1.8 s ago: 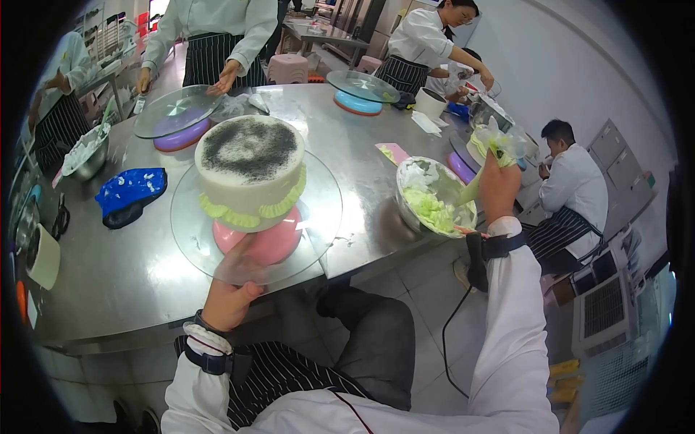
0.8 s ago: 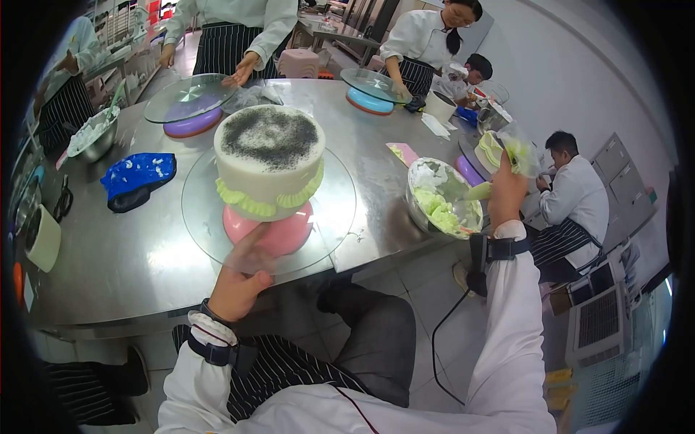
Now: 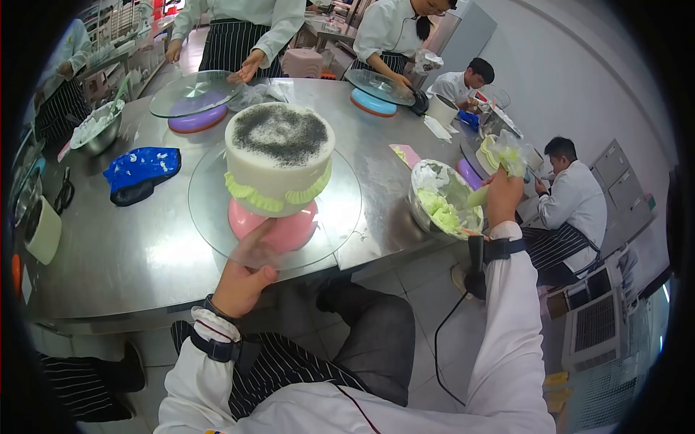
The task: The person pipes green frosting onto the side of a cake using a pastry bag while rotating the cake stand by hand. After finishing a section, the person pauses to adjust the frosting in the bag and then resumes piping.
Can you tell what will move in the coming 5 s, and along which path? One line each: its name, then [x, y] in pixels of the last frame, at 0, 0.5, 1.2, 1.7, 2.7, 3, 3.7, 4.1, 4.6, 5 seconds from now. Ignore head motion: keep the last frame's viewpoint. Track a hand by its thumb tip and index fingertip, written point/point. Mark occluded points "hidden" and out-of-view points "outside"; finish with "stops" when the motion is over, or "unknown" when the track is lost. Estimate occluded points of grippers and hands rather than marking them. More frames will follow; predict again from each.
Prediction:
pastry bag of green frosting: [498, 178] [499, 180] [436, 219] [383, 360] [396, 307] [396, 307] [435, 255] [451, 214] [416, 198] [409, 198]
white cake with dark speckled top: [279, 158] [276, 161] [289, 153] [289, 153] [289, 153] [289, 153] [289, 153] [289, 153] [301, 144] [301, 146]
glass cake turntable with pink base: [275, 219] [274, 219] [284, 223] [284, 223] [284, 223] [284, 223] [284, 223] [284, 223] [275, 230] [277, 233]
left hand: [275, 271]/[274, 225] [273, 269]/[272, 225] [300, 309]/[289, 302] [407, 321]/[422, 244] [448, 236]/[441, 215] [448, 211]/[421, 249] [449, 286]/[455, 239] [291, 314]/[293, 302] [247, 263]/[235, 224] [256, 265]/[245, 223]
right hand: [500, 164]/[498, 162] [506, 165]/[499, 171] [466, 183]/[457, 174] [393, 324]/[375, 340] [345, 336]/[348, 352] [354, 330]/[346, 350] [369, 251]/[367, 213] [471, 188]/[451, 197] [452, 186]/[432, 185] [450, 189]/[429, 185]

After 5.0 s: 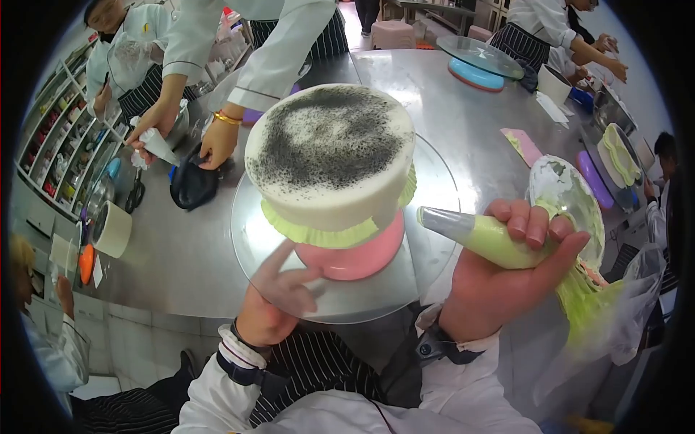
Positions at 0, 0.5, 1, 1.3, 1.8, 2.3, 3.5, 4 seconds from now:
pastry bag of green frosting: [523, 250] [491, 258] [469, 273] [463, 277] [465, 285] [441, 301] [440, 306] [442, 316]
white cake with dark speckled top: [333, 165] [327, 170] [299, 183] [295, 187] [293, 187] [291, 187] [300, 195] [308, 192]
left hand: [284, 322]/[299, 245] [263, 296]/[284, 229] [259, 308]/[287, 234] [276, 321]/[297, 240] [278, 322]/[297, 239] [279, 324]/[298, 241] [278, 322]/[305, 244] [278, 319]/[304, 243]
right hand: [586, 243]/[558, 235] [579, 257]/[537, 249] [560, 294]/[510, 272] [553, 308]/[501, 281] [554, 330]/[511, 295] [513, 377]/[487, 315] [506, 369]/[471, 306] [500, 375]/[462, 316]

